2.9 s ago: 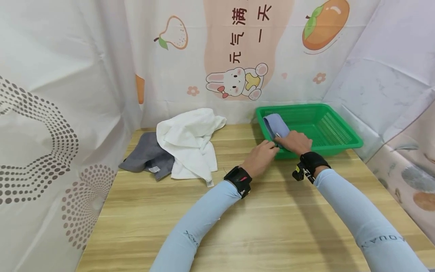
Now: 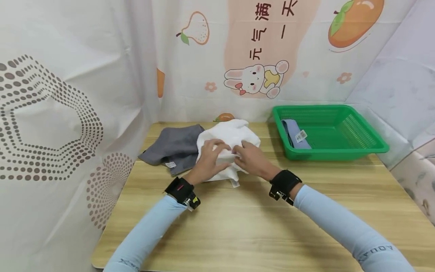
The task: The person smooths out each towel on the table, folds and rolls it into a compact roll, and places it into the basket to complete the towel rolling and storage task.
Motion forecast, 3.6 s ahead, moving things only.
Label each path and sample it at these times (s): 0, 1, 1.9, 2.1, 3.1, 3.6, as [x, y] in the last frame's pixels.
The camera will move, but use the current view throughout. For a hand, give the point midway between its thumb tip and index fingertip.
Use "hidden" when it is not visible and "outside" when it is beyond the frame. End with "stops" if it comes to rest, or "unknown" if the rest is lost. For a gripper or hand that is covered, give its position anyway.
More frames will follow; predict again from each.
white towel: [228, 146] [236, 170] [236, 176] [238, 176] [242, 166] [249, 172]
left hand: [232, 156] [165, 172] [187, 178] [198, 175] [164, 151] [152, 172]
right hand: [237, 154] [331, 180] unknown

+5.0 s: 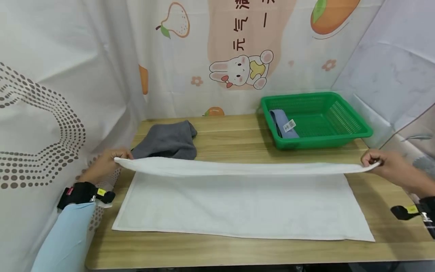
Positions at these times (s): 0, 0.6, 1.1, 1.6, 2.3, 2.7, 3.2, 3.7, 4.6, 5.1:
white towel: [245, 196] [250, 203] [249, 206] [244, 197] [247, 193] [260, 189] [248, 192] [249, 187] [244, 192] [239, 195]
left hand: [126, 163] [125, 202] [135, 189] [140, 175] [183, 165] [219, 167] [207, 173] [204, 184] [192, 190] [188, 196]
right hand: [374, 169] [387, 220] [359, 200] [339, 186] [273, 177] [216, 181] [229, 163] [264, 148] [289, 157] [283, 160]

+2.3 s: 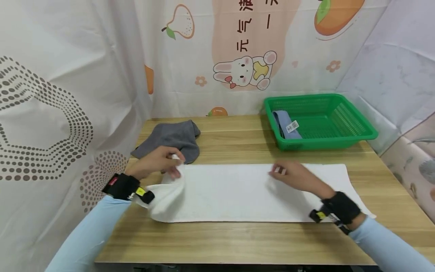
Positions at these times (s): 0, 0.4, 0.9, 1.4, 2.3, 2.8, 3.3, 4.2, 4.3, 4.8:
white towel: [248, 193] [262, 189] [250, 191] [250, 187] [245, 192] [241, 194] [241, 188] [240, 175] [240, 175] [237, 166]
left hand: [185, 163] [221, 165] [209, 172] [205, 183] [194, 188] [189, 194] [219, 205] [245, 218] [245, 217] [239, 207]
right hand: [275, 177] [218, 179] [231, 161] [265, 148] [291, 157] [286, 160] [252, 158] [221, 143] [221, 144] [244, 186]

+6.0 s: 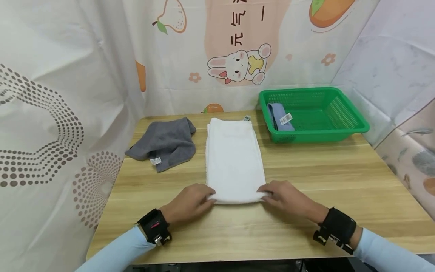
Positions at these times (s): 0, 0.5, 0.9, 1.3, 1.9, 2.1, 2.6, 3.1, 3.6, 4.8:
white towel: [234, 161] [234, 158] [234, 159] [233, 158] [233, 154] stops
left hand: [219, 200] [219, 187] [221, 188] [220, 193] [219, 176] [219, 173] [219, 177] [220, 170] stops
right hand: [265, 198] [266, 190] [265, 191] [265, 192] [264, 175] [264, 171] [258, 177] [258, 169] [260, 164] [261, 169]

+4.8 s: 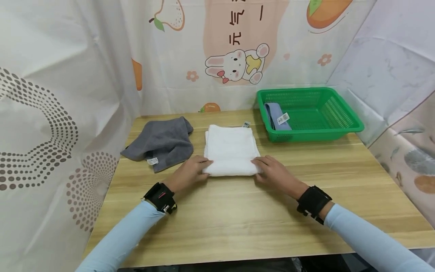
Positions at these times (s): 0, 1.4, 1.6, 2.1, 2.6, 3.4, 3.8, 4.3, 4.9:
white towel: [231, 153] [231, 153] [231, 154] [231, 159] [232, 161] [232, 164] [232, 163] [233, 163] [232, 166]
left hand: [215, 169] [220, 166] [219, 166] [218, 167] [218, 166] [217, 161] [221, 171] stops
right hand: [259, 168] [257, 160] [256, 163] [255, 162] [257, 155] [256, 155] [256, 163] stops

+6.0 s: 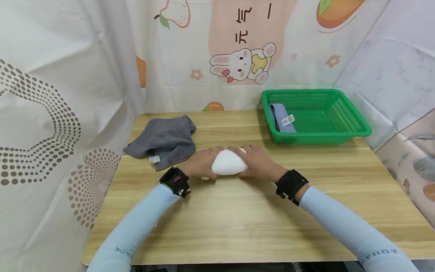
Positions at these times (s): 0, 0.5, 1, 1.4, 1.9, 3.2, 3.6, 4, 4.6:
white towel: [229, 162] [229, 161] [229, 171] [229, 170] [229, 167] [254, 126] [278, 107] [281, 110] [279, 106]
left hand: [224, 164] [221, 163] [221, 176] [226, 173] [225, 169] [233, 146] [277, 139] [285, 135] [285, 136]
right hand: [237, 164] [239, 162] [239, 173] [241, 174] [240, 169] [270, 135] [295, 118] [299, 120] [297, 115]

